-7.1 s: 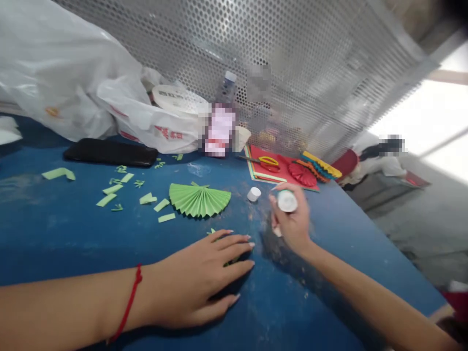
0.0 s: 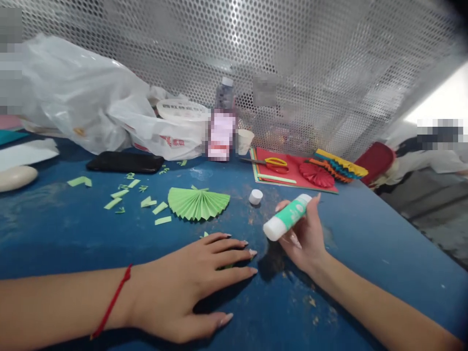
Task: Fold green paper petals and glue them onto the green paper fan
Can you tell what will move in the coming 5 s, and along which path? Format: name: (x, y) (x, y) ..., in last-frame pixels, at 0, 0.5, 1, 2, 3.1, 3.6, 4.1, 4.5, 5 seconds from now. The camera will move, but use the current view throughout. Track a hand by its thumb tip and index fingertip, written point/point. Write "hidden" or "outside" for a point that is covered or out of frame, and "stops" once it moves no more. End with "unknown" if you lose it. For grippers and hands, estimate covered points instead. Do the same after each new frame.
green and white glue stick: (287, 217) (291, 219) (294, 209) (271, 247) (273, 245) (270, 243) (293, 274) (257, 325) (252, 322)
small green paper petal: hidden hidden (253, 260) hidden hidden hidden (244, 253) (227, 266) (225, 264)
left hand: (226, 319)/(261, 275) (222, 316)/(259, 274) (228, 300)/(255, 264) (224, 297)/(252, 265) (228, 297)/(251, 272) (230, 289)/(250, 269) (224, 273)/(239, 264) (219, 259)/(230, 265) (221, 262)/(227, 272)
right hand: (317, 192)/(279, 208) (297, 202)/(281, 216) (282, 209)/(283, 210) (250, 264)/(250, 253) (251, 261)/(252, 254) (249, 259)/(254, 254) (263, 289)/(265, 251) (235, 325)/(238, 302) (237, 300)/(231, 296)

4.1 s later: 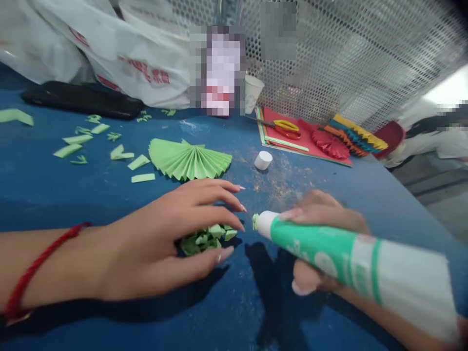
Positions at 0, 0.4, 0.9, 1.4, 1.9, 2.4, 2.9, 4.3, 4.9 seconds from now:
green and white glue stick: (344, 257) (272, 317) (262, 311) (254, 315) (284, 312) (261, 321) (264, 315) (316, 183) (287, 188)
small green paper petal: (255, 222) (227, 237) (224, 235) (223, 234) (239, 225) (225, 231) (225, 231) (271, 216) (264, 217)
left hand: (222, 245)/(242, 235) (215, 229)/(230, 236) (219, 233)/(227, 244) (217, 234)/(225, 245) (213, 222)/(224, 236) (219, 236)/(226, 239) (217, 228)/(226, 237) (248, 222)/(268, 225) (234, 231)/(261, 225)
right hand: (290, 277)/(285, 221) (238, 313)/(245, 287) (240, 279)/(233, 277) (236, 283)/(229, 278) (247, 284)/(253, 258) (227, 294)/(232, 269) (231, 290)/(238, 263) (292, 186)/(298, 192) (265, 200)/(281, 202)

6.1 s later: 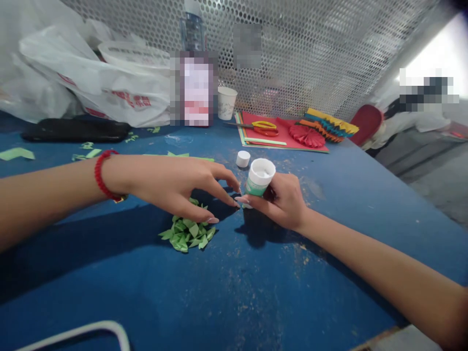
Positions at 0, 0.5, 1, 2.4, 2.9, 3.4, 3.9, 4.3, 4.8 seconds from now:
green and white glue stick: (258, 181) (287, 160) (298, 180) (288, 171) (288, 169) (293, 165) (287, 138) (280, 141) (281, 147)
small green paper petal: hidden (254, 187) (246, 169) (242, 175) (241, 173) (245, 173) (234, 150) (212, 108) (196, 86)
left hand: (215, 217)/(238, 213) (237, 195)/(232, 197) (242, 174)/(240, 182) (241, 177)/(243, 173) (240, 175)/(242, 174) (240, 177)/(241, 180) (233, 154)/(230, 154) (206, 109)/(209, 115) (190, 98)/(192, 100)
right hand: (240, 197)/(253, 194) (272, 160)/(273, 170) (268, 192)/(276, 162) (266, 178)/(266, 166) (268, 175)/(263, 174) (271, 171)/(267, 167) (279, 164)/(273, 128) (267, 165)/(266, 134) (266, 169)/(270, 141)

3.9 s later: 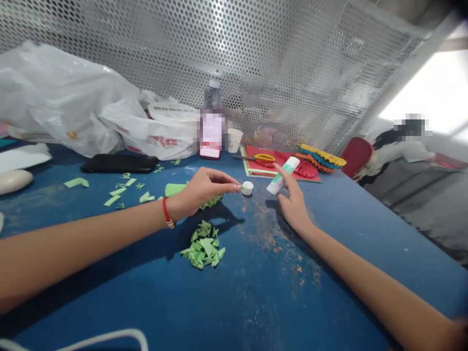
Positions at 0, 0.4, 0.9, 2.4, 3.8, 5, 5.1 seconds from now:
small green paper petal: (244, 186) (230, 159) (224, 150) (202, 200) (202, 207) (202, 205) (206, 204)
left hand: (243, 189)/(240, 188) (227, 161)/(227, 163) (220, 158)/(219, 157) (194, 201)/(199, 200) (190, 209)/(198, 209) (193, 210)/(197, 208) (190, 204)/(195, 201)
right hand: (278, 195)/(272, 167) (268, 195)/(267, 170) (267, 199)/(270, 175) (213, 190)/(213, 190) (211, 209)/(207, 207) (212, 204)/(207, 205) (214, 202)/(210, 202)

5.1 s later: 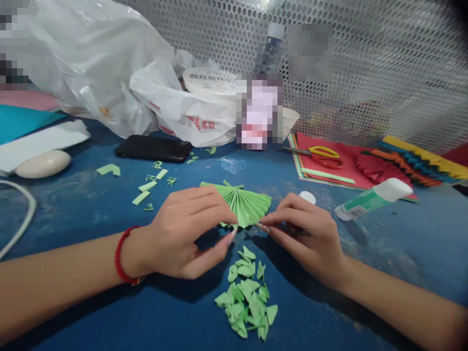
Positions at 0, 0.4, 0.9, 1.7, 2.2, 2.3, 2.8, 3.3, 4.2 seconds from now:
green pleated paper fan: (238, 204) (241, 209) (240, 221) stops
small green paper petal: (254, 225) (260, 217) (266, 226) (266, 223) (266, 222) (265, 222) (266, 223) (267, 223) hidden
left hand: (232, 227)/(241, 225) (241, 233)/(247, 197) (243, 248)/(241, 204) (244, 246)/(268, 221) (240, 245)/(262, 224) (240, 242)/(261, 224) (240, 240)/(260, 224) (240, 240)/(261, 227) (238, 244)/(258, 225)
right hand: (265, 223)/(259, 224) (267, 217)/(262, 218) (274, 225)/(266, 226) (275, 222)/(269, 224) (276, 223)/(269, 225) (276, 224)/(270, 226) (277, 225)/(271, 230) (277, 224)/(271, 231) (282, 226)/(276, 218)

